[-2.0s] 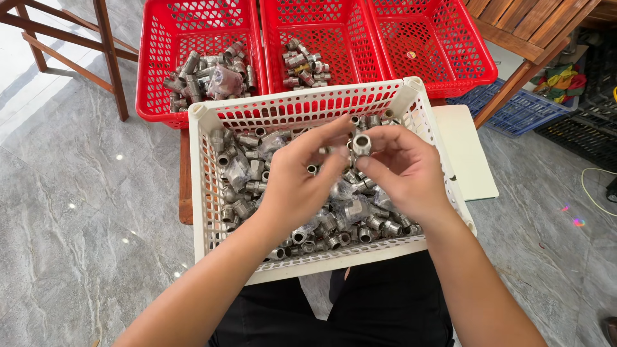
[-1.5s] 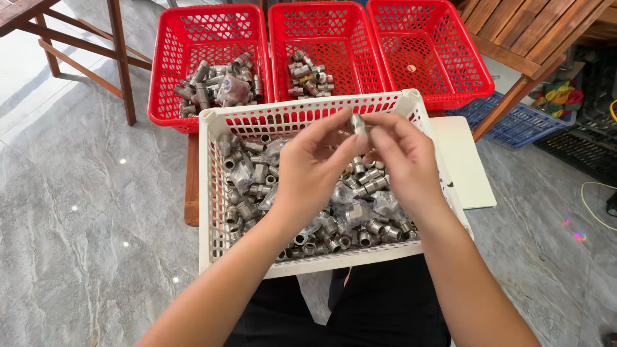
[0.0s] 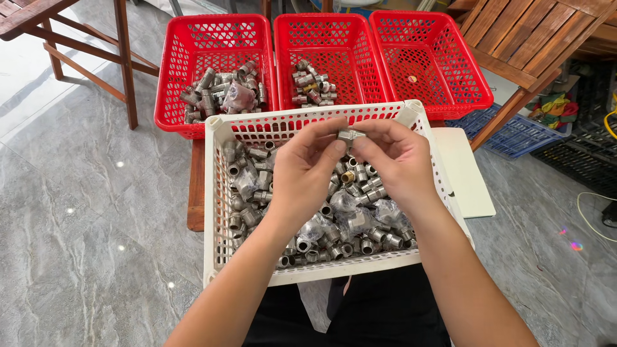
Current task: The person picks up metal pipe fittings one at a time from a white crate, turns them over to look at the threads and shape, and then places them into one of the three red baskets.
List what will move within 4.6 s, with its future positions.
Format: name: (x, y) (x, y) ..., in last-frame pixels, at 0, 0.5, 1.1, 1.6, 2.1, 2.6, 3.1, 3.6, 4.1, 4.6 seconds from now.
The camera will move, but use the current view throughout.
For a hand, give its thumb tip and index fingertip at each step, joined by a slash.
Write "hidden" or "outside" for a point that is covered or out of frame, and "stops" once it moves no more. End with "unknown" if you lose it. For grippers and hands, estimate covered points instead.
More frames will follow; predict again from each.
steel threaded hex pipe nipple: (351, 138) (318, 72) (313, 78) hidden hidden hidden hidden hidden hidden hidden
steel threaded hex pipe nipple: hidden hidden hidden hidden hidden (344, 162) (348, 155) (354, 152) stops
left hand: (341, 142)/(343, 121) (316, 83)/(322, 66) (300, 86)/(309, 80) (313, 146)/(318, 145) (313, 172)/(313, 176) (336, 163)/(336, 154) (339, 157)/(339, 141) (344, 157)/(347, 138) stops
right hand: (355, 141)/(354, 127) (325, 84)/(321, 65) (320, 94)/(319, 88) (328, 119)/(325, 118) (333, 165)/(331, 158) (333, 173)/(339, 148) (350, 166)/(351, 145) (360, 161)/(360, 144) stops

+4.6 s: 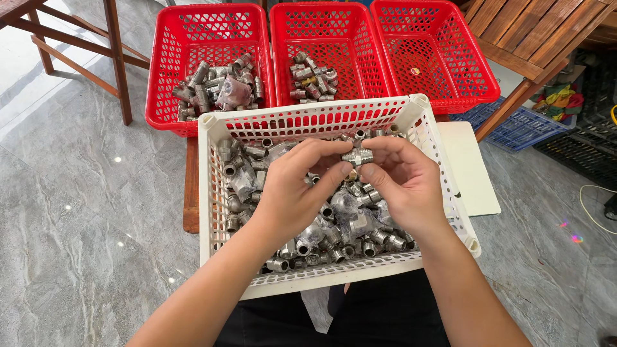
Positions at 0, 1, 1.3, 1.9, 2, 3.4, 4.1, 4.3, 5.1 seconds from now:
steel threaded hex pipe nipple: (358, 156) (357, 160) (359, 162) (354, 164) (357, 162) (354, 157) (357, 156) (356, 153) (327, 39)
left hand: (347, 163)/(350, 146) (352, 179)/(345, 158) (354, 180)/(344, 160) (354, 181)/(349, 144) (351, 180)/(357, 149) (363, 175)/(348, 138) (357, 169)/(353, 143) (352, 162)/(351, 141) (320, 45)/(321, 35)
right hand: (362, 167)/(364, 145) (366, 163)/(361, 145) (356, 174)/(357, 150) (364, 168)/(357, 149) (355, 177)/(355, 152) (372, 164)/(357, 152) (365, 162)/(361, 144) (364, 164)/(363, 141) (329, 42)/(327, 29)

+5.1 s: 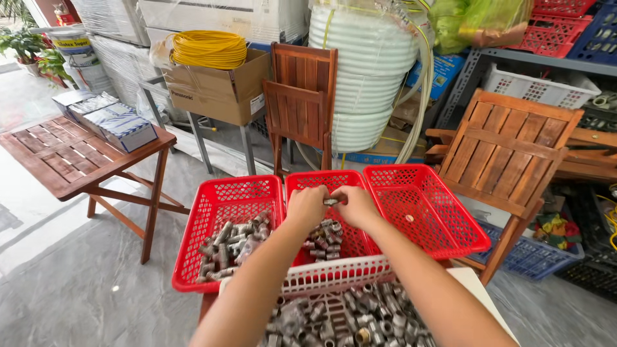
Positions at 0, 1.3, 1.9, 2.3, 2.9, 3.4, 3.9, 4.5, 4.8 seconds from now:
steel threaded hex pipe nipple: (331, 200) hidden (334, 221) stops
steel threaded hex pipe nipple: hidden hidden hidden (319, 314) (351, 325) (356, 329) stops
left hand: (325, 206)/(325, 198) (303, 316)/(304, 311) (302, 318)/(300, 315) (302, 316)/(307, 314) (345, 337)/(346, 317) (346, 340)/(347, 318) (350, 344)/(349, 322) outside/(351, 324) (346, 343)/(348, 322)
right hand: (333, 205)/(330, 195) (331, 325)/(318, 321) (325, 324)/(323, 313) (321, 331)/(322, 315) (363, 329)/(355, 315) (366, 339)/(357, 315) (367, 340)/(359, 316) (368, 339)/(362, 318) (363, 343)/(359, 317)

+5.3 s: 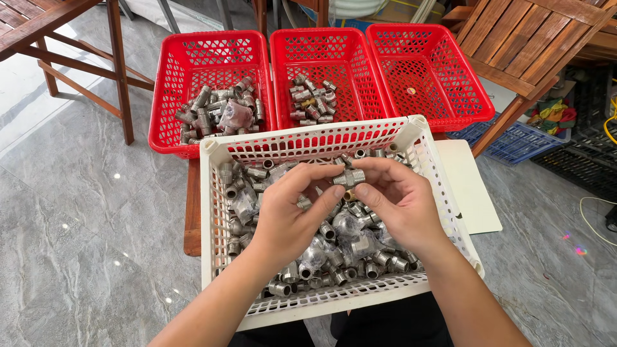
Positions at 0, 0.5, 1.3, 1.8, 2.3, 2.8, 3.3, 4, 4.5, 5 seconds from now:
left hand: (339, 186)/(340, 169) (344, 190)/(342, 169) (343, 187)/(342, 170) (346, 192)/(342, 173) (351, 194)/(342, 176) (339, 182)/(341, 164) (357, 204)/(348, 166) (353, 198)/(345, 162) (345, 189)/(345, 166) (342, 185)/(341, 164)
right hand: (357, 186)/(353, 165) (357, 189)/(358, 169) (358, 186)/(353, 170) (355, 185)/(354, 167) (346, 196)/(347, 170) (348, 198)/(354, 170) (352, 194)/(351, 169) stops

